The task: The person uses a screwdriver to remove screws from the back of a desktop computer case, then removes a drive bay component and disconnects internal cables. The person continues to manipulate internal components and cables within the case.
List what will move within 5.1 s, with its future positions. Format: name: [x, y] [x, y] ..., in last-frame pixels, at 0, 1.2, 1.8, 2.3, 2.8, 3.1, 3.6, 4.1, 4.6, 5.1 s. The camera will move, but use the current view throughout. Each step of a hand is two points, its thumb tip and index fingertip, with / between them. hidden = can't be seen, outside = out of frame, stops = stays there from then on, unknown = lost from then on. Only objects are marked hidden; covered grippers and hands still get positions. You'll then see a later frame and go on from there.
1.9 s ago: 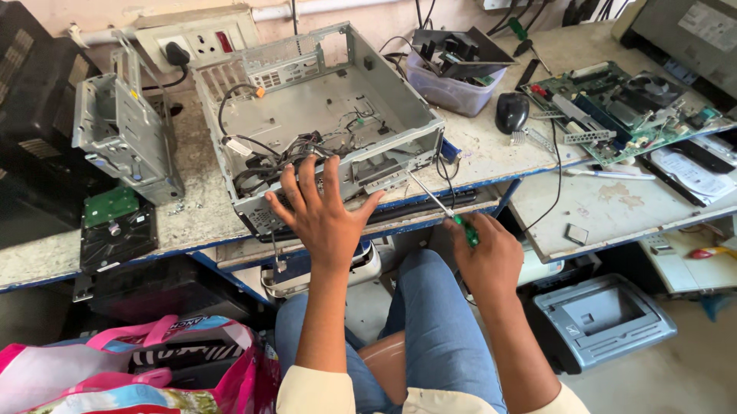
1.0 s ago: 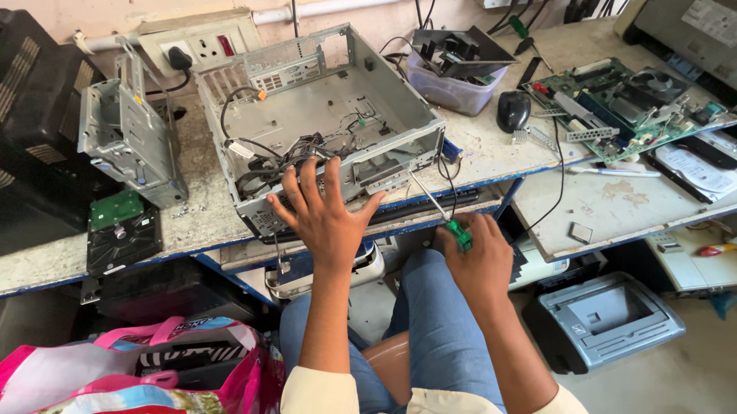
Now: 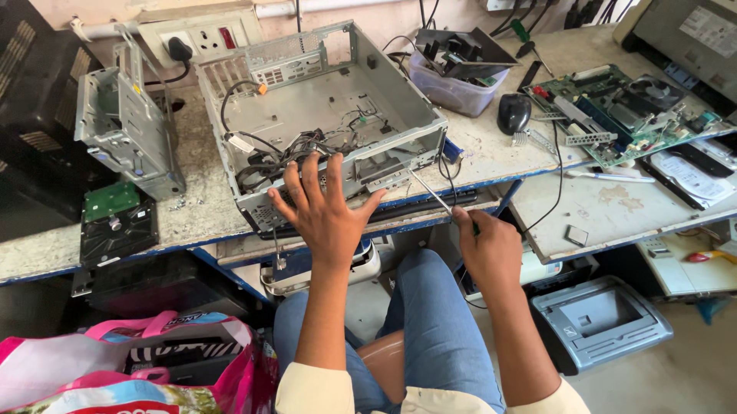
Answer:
green-handled screwdriver: [450, 212] [452, 209] [451, 210] [451, 210] [449, 212] [448, 212] [439, 217] [444, 214] [447, 215] [478, 142]
right hand: [454, 211]/[463, 215] [446, 216]/[470, 209] [449, 214]/[469, 210] [452, 214]/[467, 217] [446, 218]/[465, 208] [444, 219]/[459, 211] [435, 226]/[442, 218] [445, 220]/[452, 216] [445, 218]/[456, 216] [477, 154]/[484, 138]

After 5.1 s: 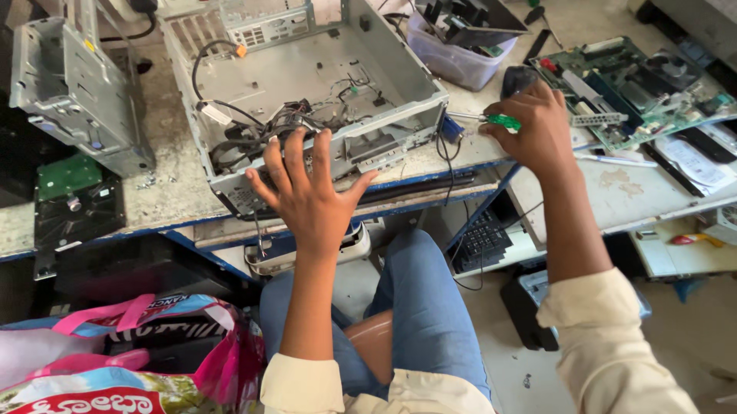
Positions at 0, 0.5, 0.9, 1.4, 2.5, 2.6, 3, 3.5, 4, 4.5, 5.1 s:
green-handled screwdriver: [484, 118] [496, 117] [506, 115] stops
left hand: [374, 172]/[325, 134] [385, 165]/[335, 134] [364, 130]/[354, 128] [419, 104]/[417, 116] [408, 128]/[404, 122] [409, 128]/[404, 123] [408, 127]/[407, 114] [418, 129]/[414, 118] [417, 129]/[411, 121] [409, 122]/[398, 119] [418, 127]/[397, 125]
right hand: [482, 132]/[491, 115] [455, 110]/[439, 74] [446, 137]/[430, 95] [427, 140]/[436, 75] [425, 142]/[433, 75] [425, 142]/[433, 73] [423, 141]/[436, 85] [422, 140]/[423, 81] [427, 137]/[425, 93] stops

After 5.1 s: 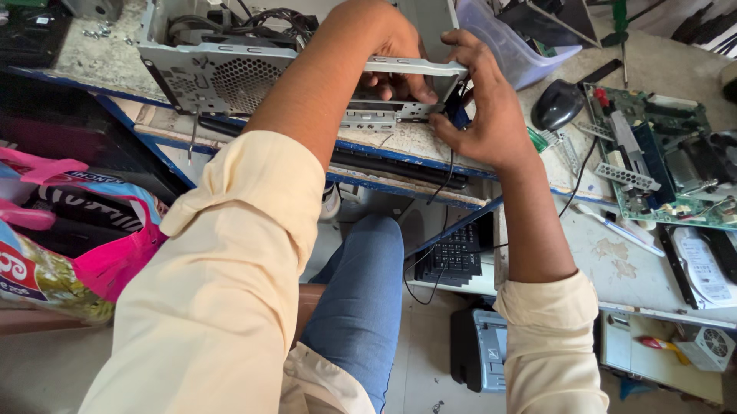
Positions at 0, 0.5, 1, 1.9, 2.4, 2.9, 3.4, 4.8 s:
small black switch bracket with thin wires: hidden [426, 18] [388, 40] [400, 38] stops
left hand: [428, 105]/[409, 94] [433, 5]/[446, 8] [379, 40]/[416, 22] [381, 61]/[408, 10] [388, 40]/[391, 12] [386, 39]/[390, 15] [389, 74]/[401, 20] [392, 63]/[393, 24]
right hand: [437, 118]/[451, 60] [438, 122]/[451, 56] [447, 63]/[443, 46] [406, 58]/[423, 41] [409, 56]/[430, 21] [415, 55]/[423, 24] [415, 62]/[422, 41] [419, 58]/[420, 47]

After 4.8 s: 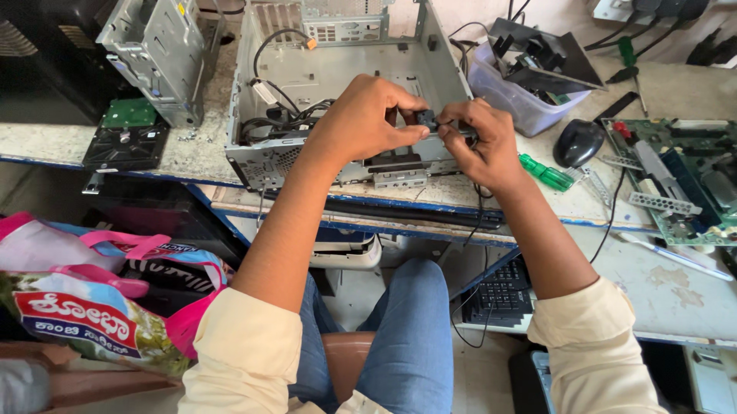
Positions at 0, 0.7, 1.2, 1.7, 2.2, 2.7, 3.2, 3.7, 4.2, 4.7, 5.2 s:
left hand: [424, 136]/[422, 107] [421, 135]/[422, 113] [423, 138]/[423, 120] [429, 138]/[430, 107] [429, 136]/[429, 105] [430, 137]/[434, 104] [430, 137]/[432, 104] [446, 121]/[448, 91] [460, 287]/[466, 249] [445, 334]/[459, 294] [456, 317]/[461, 283]
right hand: [445, 128]/[445, 121] [435, 141]/[450, 128] [425, 152]/[443, 124] [429, 152]/[446, 122] [427, 152]/[447, 121] [424, 157]/[446, 120] [428, 154]/[449, 123] [445, 132]/[454, 122] stops

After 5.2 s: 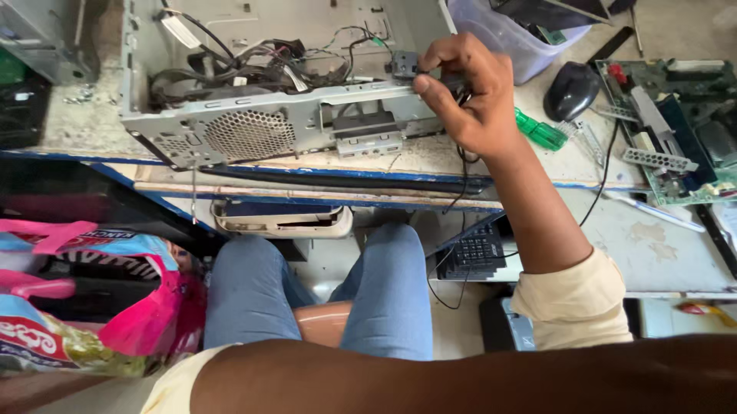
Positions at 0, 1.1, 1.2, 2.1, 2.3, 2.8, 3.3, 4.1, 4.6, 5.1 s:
left hand: [449, 366]/[454, 316] [389, 68]/[391, 26] [390, 90]/[390, 39] [388, 85]/[379, 53] [387, 88]/[378, 55] [388, 90]/[379, 58] [390, 92]/[384, 59] [408, 82]/[397, 59] [414, 64]/[414, 54] [417, 108]/[416, 94]
right hand: [421, 81]/[434, 69] [413, 80]/[428, 63] [412, 77]/[426, 60] [406, 95]/[420, 68] [407, 94]/[420, 66] [408, 96]/[419, 72] [408, 95]/[423, 69] [427, 85]/[429, 63] [528, 28]/[524, 19] [524, 41]/[522, 26]

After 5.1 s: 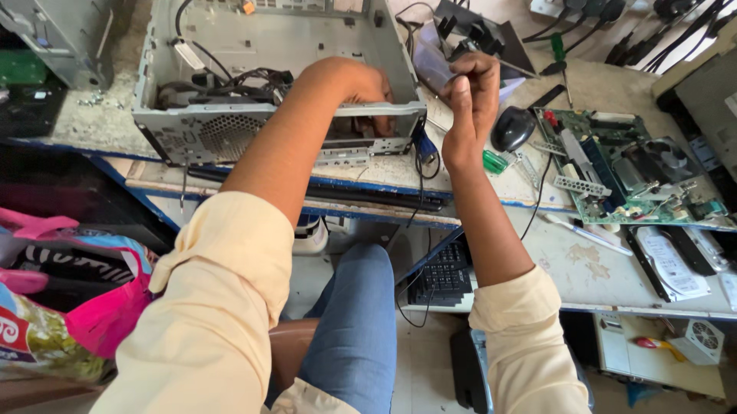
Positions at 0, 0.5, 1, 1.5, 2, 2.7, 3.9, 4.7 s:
right hand: [461, 82]/[460, 71] [457, 84]/[460, 74] [452, 85]/[455, 75] [451, 86]/[453, 76] [446, 90]/[450, 77] [441, 92]/[445, 81] [436, 95]/[440, 86] [438, 96]/[440, 86]

